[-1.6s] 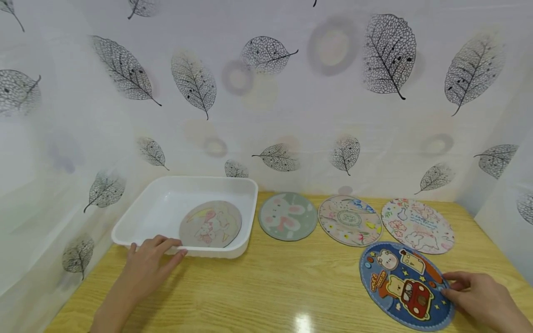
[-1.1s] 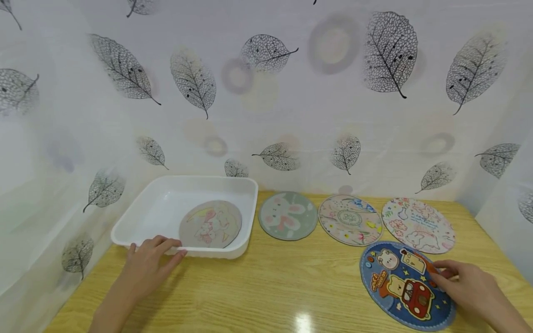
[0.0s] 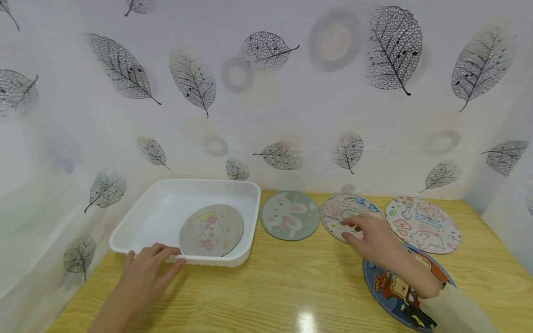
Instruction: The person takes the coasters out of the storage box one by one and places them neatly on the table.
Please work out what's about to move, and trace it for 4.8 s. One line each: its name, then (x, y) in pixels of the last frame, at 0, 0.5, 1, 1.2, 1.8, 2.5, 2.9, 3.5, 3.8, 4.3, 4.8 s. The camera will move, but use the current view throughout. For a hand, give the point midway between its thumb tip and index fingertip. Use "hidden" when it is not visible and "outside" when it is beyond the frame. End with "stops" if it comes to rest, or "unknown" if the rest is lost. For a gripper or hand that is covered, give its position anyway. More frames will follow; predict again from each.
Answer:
right hand: (341, 231) (326, 228) (307, 229) (299, 228) (276, 227) (262, 226) (250, 227) (238, 231) (230, 231) (217, 228) (225, 231)

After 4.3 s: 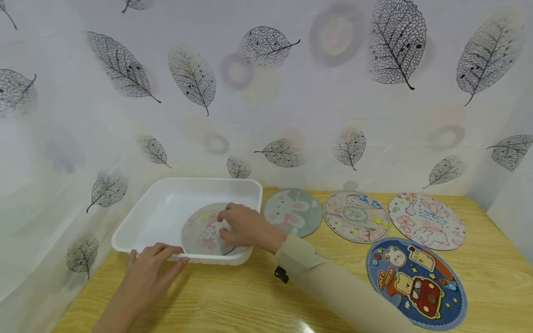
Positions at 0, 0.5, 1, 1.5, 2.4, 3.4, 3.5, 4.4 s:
pale pink round cartoon coaster with yellow moon: (212, 229) (212, 229) (212, 229) (212, 229) (211, 228) (209, 228) (208, 227) (213, 215)
right hand: (219, 226) (227, 230) (228, 230) (224, 211) (221, 209) (220, 206) (219, 205) (226, 197)

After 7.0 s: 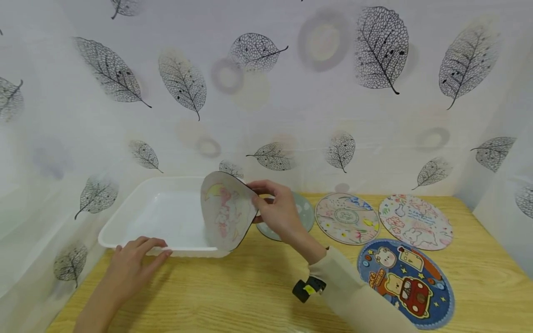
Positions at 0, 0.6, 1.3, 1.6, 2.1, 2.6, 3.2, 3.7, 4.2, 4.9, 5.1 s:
pale pink round cartoon coaster with yellow moon: (228, 210) (236, 210) (245, 210) (253, 211) (262, 213) (273, 220) (282, 231) (290, 247) (301, 254) (312, 264) (314, 266)
right hand: (248, 191) (257, 192) (269, 192) (277, 192) (287, 194) (299, 199) (308, 210) (314, 220) (323, 226) (335, 240) (337, 244)

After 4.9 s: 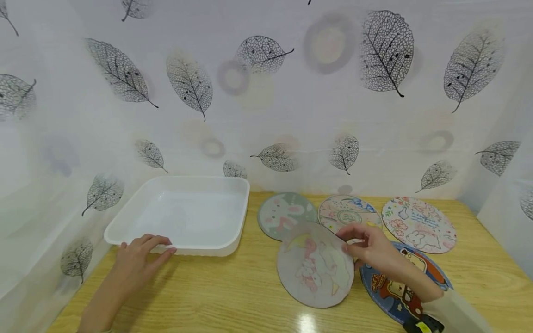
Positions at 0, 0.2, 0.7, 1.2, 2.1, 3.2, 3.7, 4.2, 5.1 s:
pale pink round cartoon coaster with yellow moon: (315, 265) (317, 267) (318, 269) (318, 270) (320, 277) stops
right hand: (338, 241) (340, 245) (339, 243) (344, 249) (349, 261) (351, 262) (336, 281) (331, 303) (334, 305)

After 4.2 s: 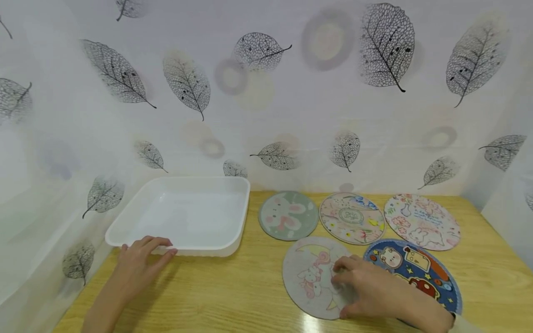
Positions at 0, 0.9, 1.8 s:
right hand: (333, 302) (336, 305) (351, 296)

